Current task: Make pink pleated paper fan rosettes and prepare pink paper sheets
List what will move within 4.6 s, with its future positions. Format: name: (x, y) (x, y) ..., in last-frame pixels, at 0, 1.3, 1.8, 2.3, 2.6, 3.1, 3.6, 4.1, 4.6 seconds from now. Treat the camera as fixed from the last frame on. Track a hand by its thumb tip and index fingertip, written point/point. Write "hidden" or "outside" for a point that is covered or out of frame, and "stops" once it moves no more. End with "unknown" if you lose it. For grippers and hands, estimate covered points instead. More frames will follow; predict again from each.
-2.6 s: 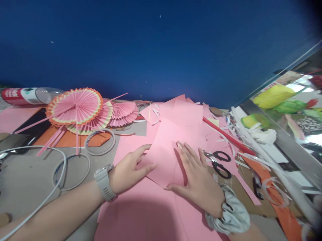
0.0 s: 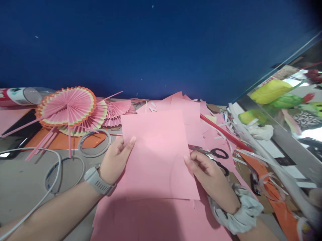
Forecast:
square pink paper sheet: (157, 154) (154, 144) (170, 161) (165, 140) (163, 143) (168, 177) (167, 202) (169, 204) (167, 215)
left hand: (136, 139)/(140, 137) (127, 136)/(128, 146) (149, 154)/(149, 154) (144, 143)/(143, 138) (138, 146)/(128, 134) (149, 178)/(161, 165) outside/(181, 179) (170, 207)/(167, 190) (162, 180)/(150, 187)
right hand: (185, 158)/(195, 168) (196, 155)/(187, 159) (198, 150)/(204, 161) (184, 163)/(194, 138) (185, 163)/(181, 151) (177, 201)/(186, 167) (193, 178)/(178, 176) (191, 199)/(176, 180) unknown

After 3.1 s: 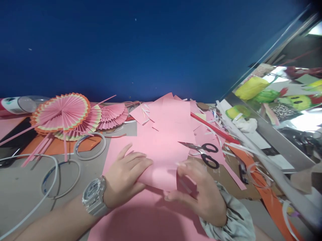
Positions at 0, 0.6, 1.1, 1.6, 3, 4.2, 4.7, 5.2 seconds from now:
square pink paper sheet: (160, 173) (158, 195) (160, 196) (159, 207) (161, 218) (159, 215) (158, 213) (157, 216)
left hand: (143, 175)/(154, 163) (162, 233)/(170, 172) (161, 199)/(159, 184) (154, 176)/(144, 184) (156, 175)/(150, 186) (157, 172)/(156, 179) (156, 167)/(149, 177) (156, 168)/(150, 178)
right hand: (168, 194)/(173, 161) (183, 172)/(170, 171) (180, 189)/(167, 174) unknown

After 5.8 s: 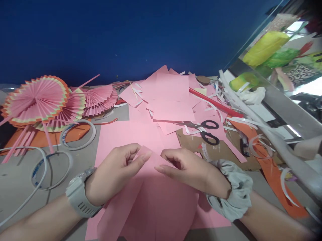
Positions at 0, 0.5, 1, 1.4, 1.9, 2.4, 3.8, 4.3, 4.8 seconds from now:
square pink paper sheet: (153, 197) (153, 196) (154, 202) (155, 199) (154, 199) (154, 200) (159, 191) (163, 179) (166, 172)
left hand: (150, 155)/(132, 165) (150, 153)/(133, 163) (151, 164)/(139, 178) (150, 156)/(135, 168) (150, 157)/(136, 169) (151, 158)/(137, 170) (152, 158)/(140, 169) (148, 153)/(140, 163) (145, 151)/(141, 159)
right hand: (158, 167)/(174, 169) (160, 166)/(175, 168) (164, 171)/(168, 176) (165, 164)/(171, 171) (163, 164)/(168, 170) (160, 169)/(167, 170) (166, 148)/(178, 159) (175, 135)/(184, 147) (184, 128)/(189, 138)

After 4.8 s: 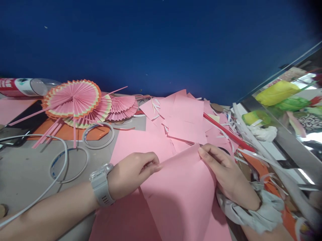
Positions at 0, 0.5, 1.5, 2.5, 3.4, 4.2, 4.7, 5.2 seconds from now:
square pink paper sheet: (179, 191) (179, 191) (183, 173) (168, 207) (170, 194) (168, 203) (181, 197) (177, 190)
left hand: (160, 164)/(154, 171) (160, 162)/(149, 168) (143, 141)/(148, 144) (161, 170)/(158, 174) (155, 158)/(158, 155) (157, 165)/(160, 167) (154, 162)/(158, 164) (154, 156)/(153, 142)
right hand: (201, 150)/(204, 161) (199, 148)/(203, 160) (212, 143)/(210, 149) (181, 168)/(177, 173) (183, 158)/(180, 156) (183, 162)/(178, 165) (197, 154)/(193, 155) (199, 156)/(194, 156)

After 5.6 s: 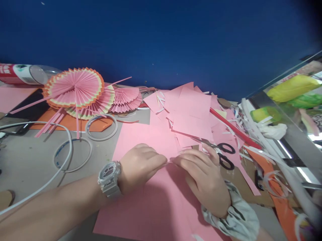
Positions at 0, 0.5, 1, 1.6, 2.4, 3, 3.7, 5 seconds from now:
square pink paper sheet: (169, 201) (173, 189) (173, 180) (174, 193) (180, 176) (174, 191) (171, 176) (163, 178)
left hand: (165, 163)/(164, 163) (156, 149)/(157, 153) (155, 140)/(154, 144) (162, 156)/(169, 156) (159, 147)/(159, 143) (162, 157)/(161, 159) (153, 140)/(149, 149) (159, 142)/(158, 149)
right hand: (188, 162)/(175, 164) (196, 150)/(191, 150) (222, 143)/(211, 134) (193, 158)/(186, 157) (211, 146)/(210, 142) (193, 157)/(186, 157) (213, 141)/(210, 137) (199, 149)/(201, 137)

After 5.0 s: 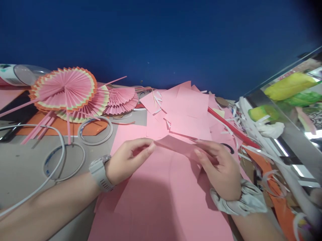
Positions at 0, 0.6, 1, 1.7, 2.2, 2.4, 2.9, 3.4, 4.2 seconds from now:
square pink paper sheet: (161, 184) (158, 192) (161, 192) (161, 199) (164, 200) (165, 199) (162, 206) (166, 201) (169, 198)
left hand: (156, 146)/(155, 152) (152, 148)/(148, 158) (161, 159)/(159, 159) (154, 150)/(146, 152) (157, 158)/(158, 155) (159, 155)/(156, 159) (159, 161)/(157, 162) (157, 153)/(153, 157) (158, 154)/(155, 158)
right hand: (198, 151)/(200, 139) (171, 179)/(181, 138) (169, 180)/(175, 142) (173, 167)/(173, 153) (177, 166)/(177, 158) (185, 162)/(186, 164) (175, 166)/(175, 167) (189, 160)/(186, 164) (201, 151)/(198, 154)

